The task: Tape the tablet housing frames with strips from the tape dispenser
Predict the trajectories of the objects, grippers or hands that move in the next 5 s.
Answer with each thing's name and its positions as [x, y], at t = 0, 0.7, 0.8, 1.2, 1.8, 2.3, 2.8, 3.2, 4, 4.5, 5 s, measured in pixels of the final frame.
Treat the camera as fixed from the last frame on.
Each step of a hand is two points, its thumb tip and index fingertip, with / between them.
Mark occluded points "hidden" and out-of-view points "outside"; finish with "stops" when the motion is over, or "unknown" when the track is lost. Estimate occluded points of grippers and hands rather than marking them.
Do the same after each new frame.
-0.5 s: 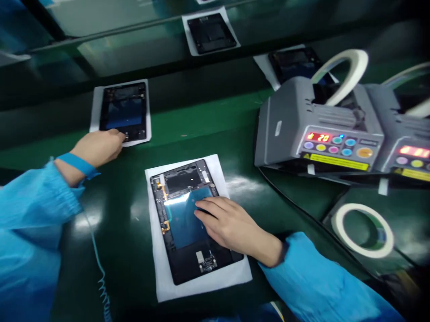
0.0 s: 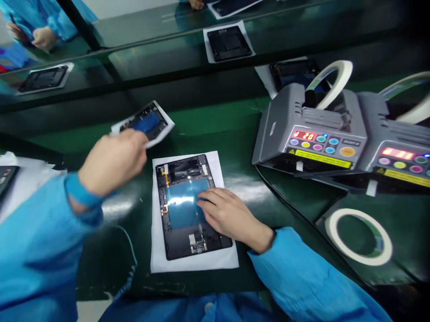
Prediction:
black tablet housing frame on white sheet: [144, 124] [191, 204] [191, 202] [192, 207] stops
small white tape strip: [300, 166] [299, 165] [301, 166] [300, 168] [210, 189] [213, 184] [216, 176] [206, 177] [205, 181] [202, 185] [204, 179]
left hand: [150, 156]/[144, 158] [201, 258]/[209, 254] [202, 258]/[210, 253] [203, 263]/[209, 257] [198, 261]/[205, 259] [195, 244]/[202, 234] [205, 183]/[200, 178] [202, 175]/[199, 176] stops
right hand: [207, 209]/[200, 206] [296, 175]/[300, 166] [297, 173]/[300, 166] [301, 175]/[299, 172] [215, 190]/[210, 189] [218, 186]/[212, 185] [219, 178]/[215, 175] [208, 177]/[206, 171] [207, 181]/[205, 172] [204, 185]/[204, 174] [206, 180]/[205, 174]

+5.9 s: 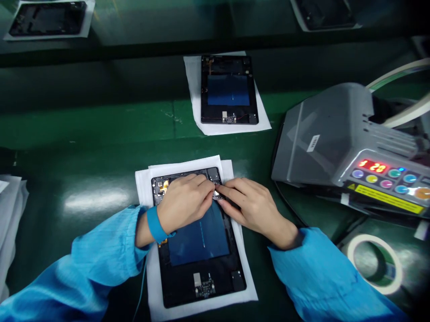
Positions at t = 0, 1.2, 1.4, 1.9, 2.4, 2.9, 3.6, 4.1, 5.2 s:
small white tape strip: [216, 195] [218, 183] stops
small white tape strip: [422, 230] [422, 230] [422, 230] [422, 230] [422, 230] [422, 230] [424, 216] [422, 240] [163, 184]
left hand: [212, 192]/[210, 194] [214, 191]/[211, 192] [214, 190]/[211, 192] [215, 191]/[210, 193] [213, 194]/[208, 196] [211, 190]/[210, 191] [218, 186]/[213, 188] [205, 197]/[203, 196] [158, 208]/[165, 193]
right hand: [220, 200]/[217, 190] [226, 186]/[221, 181] [225, 186]/[221, 182] [222, 183]/[220, 181] [219, 190]/[217, 190] [222, 217]/[219, 194] [415, 227]/[408, 218] [421, 251]/[418, 248] [169, 186]/[168, 183]

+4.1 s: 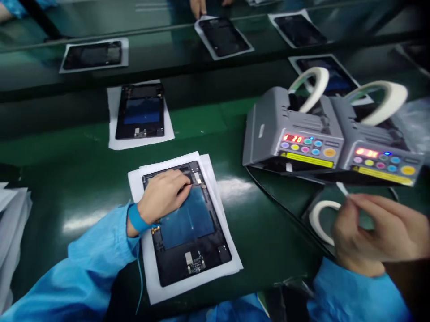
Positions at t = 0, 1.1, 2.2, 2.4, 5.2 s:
black tablet housing frame on white sheet: [142, 110] [142, 110] [111, 117] [108, 117] [183, 222]
small white tape strip: [342, 189] [151, 179] [155, 179] [155, 179] hidden
left hand: [186, 185]/[186, 186] [149, 202]/[155, 189] [117, 149]/[108, 140] [114, 148]/[104, 139] unknown
right hand: [344, 197]/[344, 197] [157, 181]/[156, 179] [195, 208]/[186, 200] [209, 203]/[200, 194] [207, 208]/[205, 202]

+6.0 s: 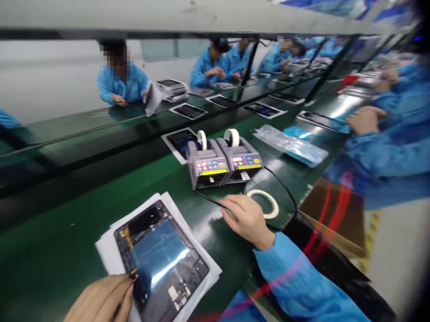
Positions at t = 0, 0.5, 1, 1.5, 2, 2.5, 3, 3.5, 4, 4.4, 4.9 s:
small white tape strip: [212, 180] [212, 180] [212, 180] [212, 180] [214, 185] [169, 213] [172, 216] [171, 217] [171, 220] stops
right hand: [225, 209]/[220, 204] [219, 187]/[216, 182] [208, 199]/[204, 199] [218, 194]/[215, 189] [221, 191]/[219, 190] [173, 213]/[168, 213] [175, 218]/[170, 216] [174, 219]/[169, 216] stops

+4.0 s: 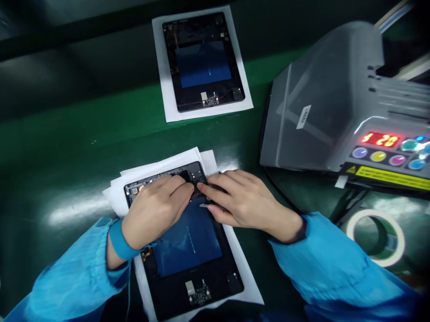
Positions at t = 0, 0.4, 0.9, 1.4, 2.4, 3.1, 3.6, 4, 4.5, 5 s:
small white tape strip: [204, 206] [201, 207] [199, 205] [200, 205] [198, 183] [197, 183] [195, 185] [196, 186] stops
left hand: [190, 192]/[191, 190] [192, 191]/[192, 192] [190, 194]/[193, 191] [186, 210]/[195, 189] [190, 211]/[197, 192] [188, 212]/[195, 191] [190, 212]/[195, 191] [189, 214]/[193, 192] stops
right hand: [208, 206]/[200, 186] [205, 207]/[200, 187] [205, 204]/[199, 187] [204, 203]/[199, 184] [205, 186]/[199, 179] [203, 186]/[200, 181] [201, 188]/[200, 188] [203, 202]/[197, 184] [204, 205]/[198, 192] [206, 206]/[199, 194]

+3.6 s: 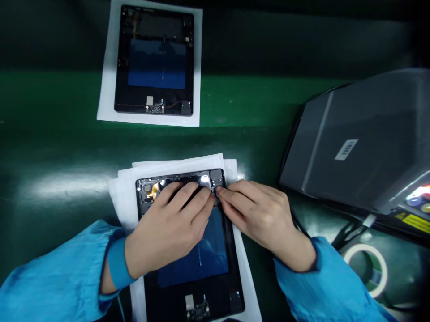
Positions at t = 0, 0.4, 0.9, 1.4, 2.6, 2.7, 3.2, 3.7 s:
small white tape strip: hidden hidden hidden outside outside outside [347, 308] [157, 186]
left hand: [206, 219]/[214, 197] [205, 221]/[213, 198] [204, 222]/[212, 199] [205, 225]/[212, 200] [211, 219]/[216, 193] [211, 220]/[216, 193] [151, 234]/[156, 210] [141, 223]/[144, 204]
right hand: [223, 196]/[220, 195] [222, 212]/[217, 190] [222, 214]/[217, 199] [225, 216]/[218, 202] outside outside outside [153, 191]/[151, 183]

